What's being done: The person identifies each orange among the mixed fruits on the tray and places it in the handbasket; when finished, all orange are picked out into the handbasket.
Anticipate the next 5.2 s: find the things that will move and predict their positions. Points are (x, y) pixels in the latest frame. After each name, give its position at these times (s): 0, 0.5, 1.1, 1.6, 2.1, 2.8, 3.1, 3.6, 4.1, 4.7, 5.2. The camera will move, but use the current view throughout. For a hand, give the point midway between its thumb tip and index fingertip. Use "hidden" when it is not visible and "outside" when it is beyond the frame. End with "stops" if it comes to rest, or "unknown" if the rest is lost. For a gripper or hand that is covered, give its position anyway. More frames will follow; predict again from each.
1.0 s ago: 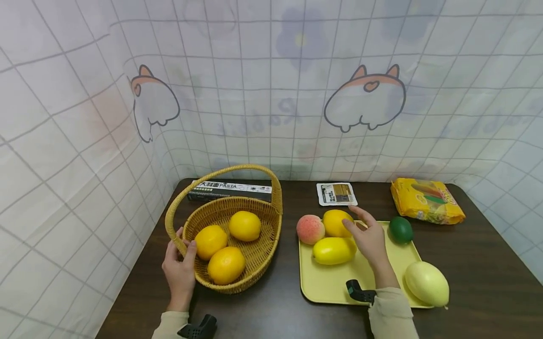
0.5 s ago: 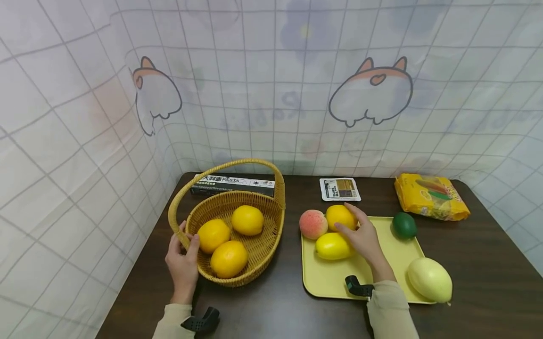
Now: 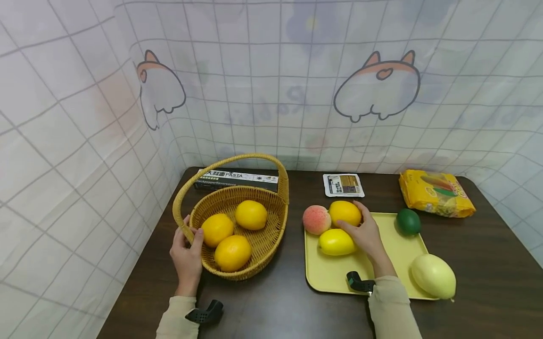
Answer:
orange: (344, 214) (346, 215) (358, 211) (366, 203) (343, 202) (304, 210) (288, 213) (264, 217) (253, 221) stops
right hand: (343, 208) (342, 211) (355, 207) (362, 199) (341, 198) (303, 206) (287, 208) (261, 212) (251, 216) stops

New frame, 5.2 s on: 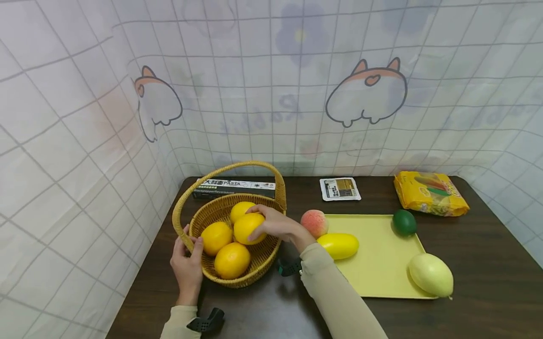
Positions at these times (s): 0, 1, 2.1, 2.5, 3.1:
orange: (250, 229) (261, 240) stops
right hand: (248, 222) (256, 224) (280, 225) (285, 220) (288, 222)

